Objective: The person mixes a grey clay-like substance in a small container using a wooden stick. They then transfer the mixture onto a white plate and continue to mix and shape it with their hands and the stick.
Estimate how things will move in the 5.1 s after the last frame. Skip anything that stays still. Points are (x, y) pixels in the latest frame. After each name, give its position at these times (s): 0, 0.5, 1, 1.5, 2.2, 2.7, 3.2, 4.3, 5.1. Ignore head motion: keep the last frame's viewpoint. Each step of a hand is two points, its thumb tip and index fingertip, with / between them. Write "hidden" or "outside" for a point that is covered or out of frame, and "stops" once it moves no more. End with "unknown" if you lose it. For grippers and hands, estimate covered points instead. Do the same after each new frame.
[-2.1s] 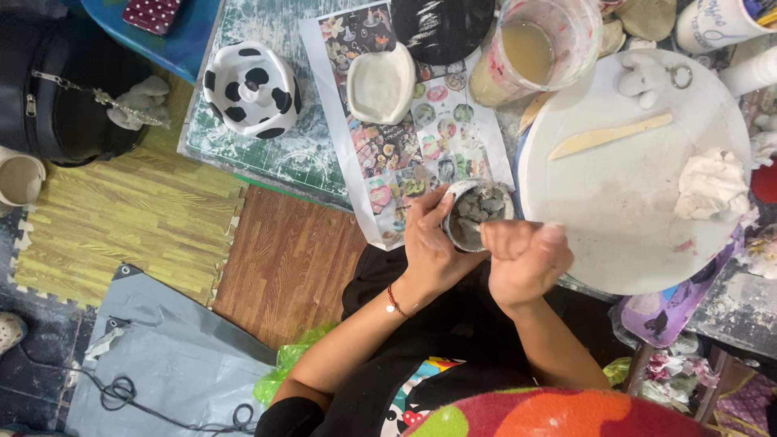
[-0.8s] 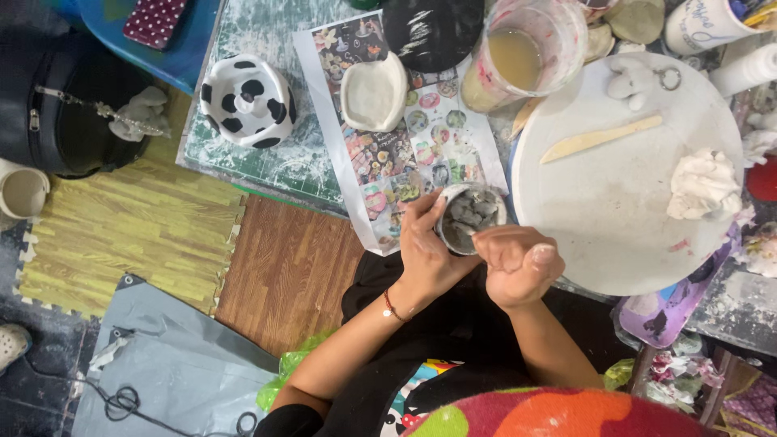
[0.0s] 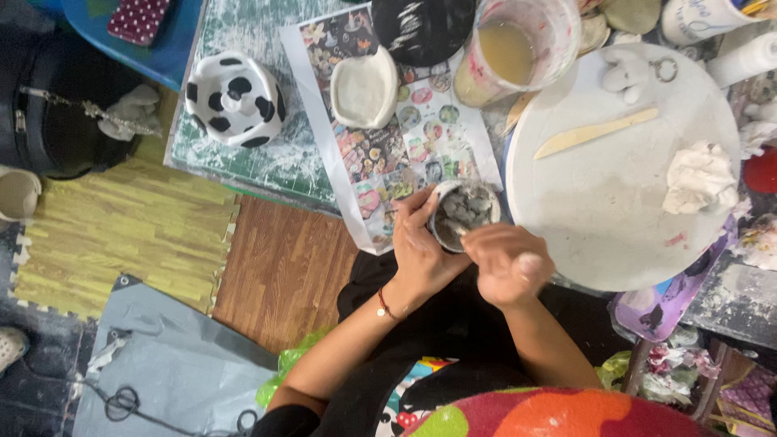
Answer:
left hand: (482, 241)/(433, 201) (482, 240)/(430, 198) (481, 241)/(429, 195) (483, 240)/(432, 195) (479, 239)/(430, 196) (479, 238)/(429, 190) (479, 235)/(428, 188) (477, 239)/(430, 182) (484, 241)/(432, 180)
right hand: (556, 270)/(520, 281) (507, 265)/(482, 262) (506, 268)/(483, 262) (541, 273)/(501, 278) (551, 269)/(509, 279) (545, 261)/(510, 274) (557, 256)/(516, 272) (491, 276)/(475, 272) (494, 240)/(486, 254)

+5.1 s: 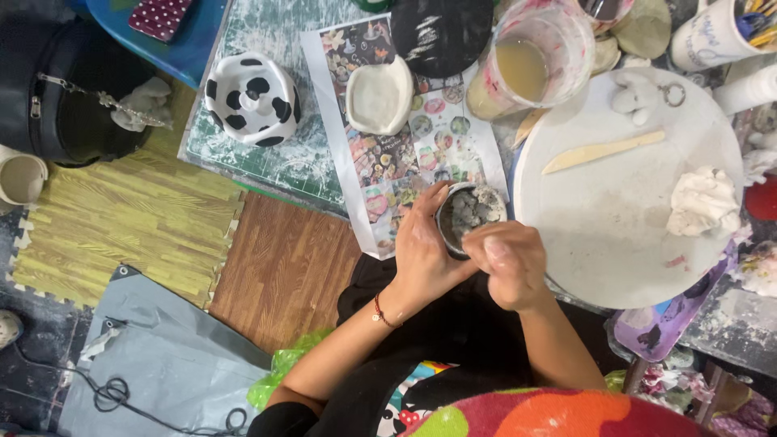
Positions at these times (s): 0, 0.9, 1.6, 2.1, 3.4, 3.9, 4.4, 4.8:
small patterned cup of grey clay: (471, 217) (472, 219) (470, 218) (473, 218) (473, 242) (510, 263) (554, 273) (634, 289)
wooden mixing stick: hidden (478, 242) (466, 229) (485, 226) (496, 270) (540, 306) (595, 341) (651, 347)
left hand: (489, 251)/(441, 188) (490, 252)/(446, 183) (486, 248)/(446, 183) (486, 255)/(449, 185) (485, 277)/(458, 206) (518, 307)/(501, 222) (555, 319)/(551, 225) (614, 328)/(650, 241)
right hand: (501, 251)/(491, 265) (529, 269)/(510, 288) (496, 238)/(496, 264) (574, 231)/(549, 262) (527, 303)/(519, 279) (565, 353)/(561, 320) (620, 378)/(637, 368) (678, 377)/(672, 357)

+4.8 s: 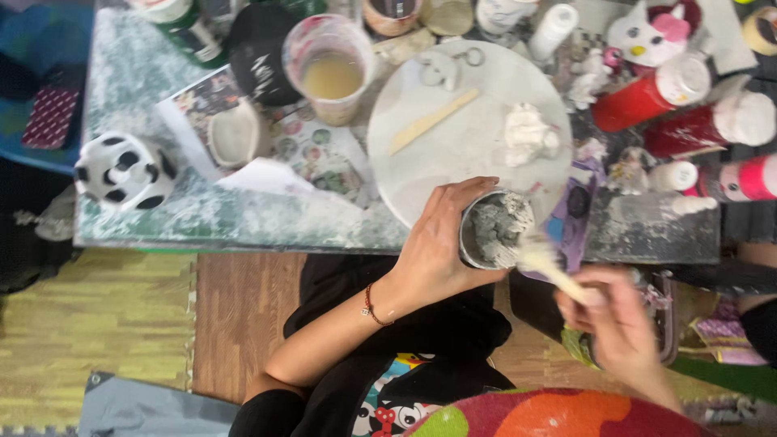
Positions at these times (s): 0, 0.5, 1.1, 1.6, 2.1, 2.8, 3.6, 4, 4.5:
small patterned cup of grey clay: (495, 229) (510, 222) (508, 217) (519, 223) (523, 220) (529, 220) (538, 217) (515, 209) (516, 210)
wooden mixing stick: (562, 279) (527, 240) (576, 248) (540, 216) (550, 229) (560, 234) (539, 249) (585, 249) (533, 227)
left hand: (501, 270)/(484, 185) (512, 257)/(497, 181) (509, 255)/(498, 172) (507, 263)/(530, 181) (515, 262)/(523, 176) (520, 259)/(528, 178) (541, 255)/(527, 174) (517, 247)/(513, 158) (522, 250)/(511, 167)
right hand: (590, 298)/(581, 281) (561, 280)/(550, 257) (620, 305)/(604, 269) (606, 263)/(564, 229) (566, 247)/(566, 242) (572, 245)/(576, 234) (552, 249)/(545, 266) (596, 256)/(597, 257) (539, 252)/(549, 235)

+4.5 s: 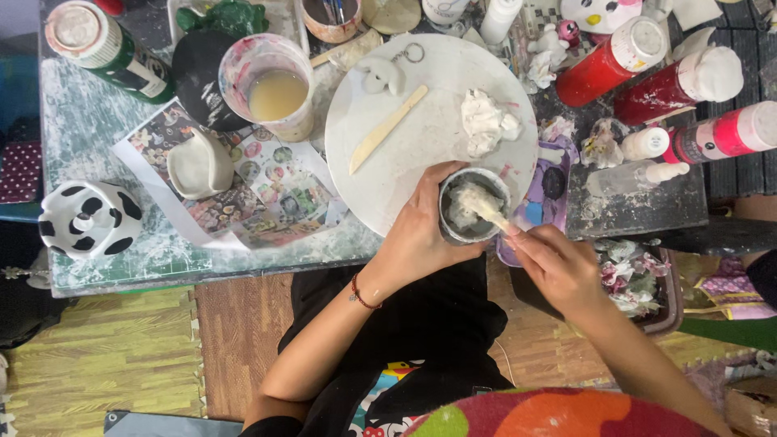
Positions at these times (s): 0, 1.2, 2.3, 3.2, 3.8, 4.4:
wooden mixing stick: (495, 218) (551, 242) (503, 202) (511, 188) (500, 211) (531, 186)
right hand: (507, 242)/(511, 225) (580, 269)/(590, 258) (512, 213)/(516, 199) (532, 184)/(576, 163) (521, 213)/(536, 207) (553, 175)/(580, 167)

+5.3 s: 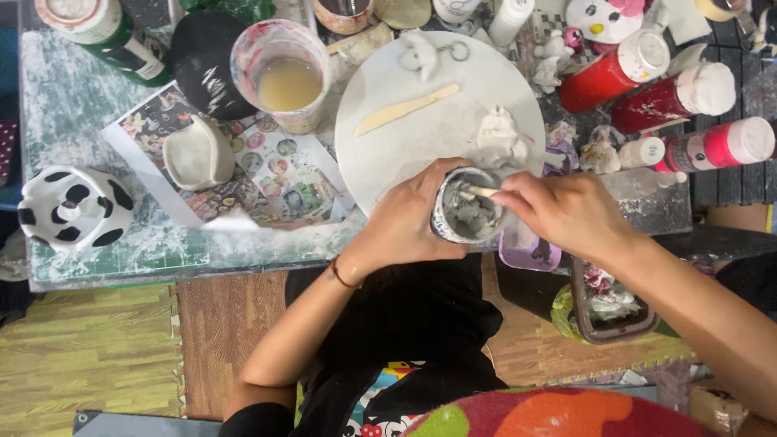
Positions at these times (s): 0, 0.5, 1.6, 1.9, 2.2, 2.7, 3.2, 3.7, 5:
small patterned cup of grey clay: (469, 205) (459, 215) (467, 218) (471, 222) (470, 218) (464, 199) (466, 200) stops
wooden mixing stick: (483, 192) (484, 220) (494, 204) (504, 216) (497, 243) (481, 214) (504, 223) (521, 219) (488, 219)
left hand: (466, 249)/(467, 161) (448, 254)/(472, 176) (459, 255)/(478, 180) (460, 254)/(481, 180) (465, 257)/(475, 178) (466, 239)/(450, 154) (468, 241)/(453, 156) stops
right hand: (500, 202)/(518, 187) (532, 227)/(512, 215) (549, 227)/(518, 211) (529, 225)/(526, 216) (504, 244)/(513, 250) (491, 222)/(519, 221) (523, 235)/(521, 232) (548, 231)/(549, 223) (525, 244)/(511, 233)

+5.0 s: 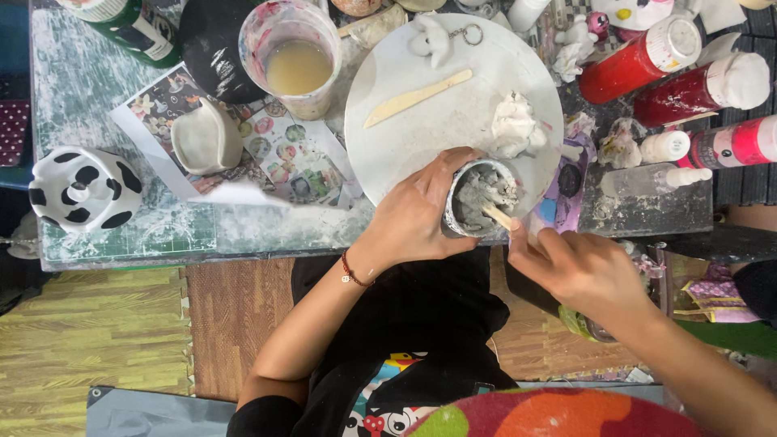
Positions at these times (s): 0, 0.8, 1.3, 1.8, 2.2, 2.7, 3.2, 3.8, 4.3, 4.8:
wooden mixing stick: (499, 216) (551, 243) (517, 231) (557, 245) (518, 233) (525, 220) (515, 236) (510, 208) (496, 215) (487, 219)
left hand: (476, 241)/(469, 153) (476, 241)/(473, 154) (472, 244)/(481, 158) (468, 240)/(475, 155) (469, 243)/(480, 156) (471, 241)/(480, 153) (473, 242)/(487, 158) (467, 245)/(483, 157) (469, 244)/(487, 158) (472, 234)/(473, 147)
right hand: (536, 243)/(522, 231) (625, 289)/(586, 258) (525, 243)/(520, 228) (579, 254)/(583, 247) (533, 239)/(543, 232) (531, 232)/(523, 235) (525, 248)/(528, 247) (572, 257)/(545, 234) (520, 225)/(516, 221) (498, 220)/(497, 226)

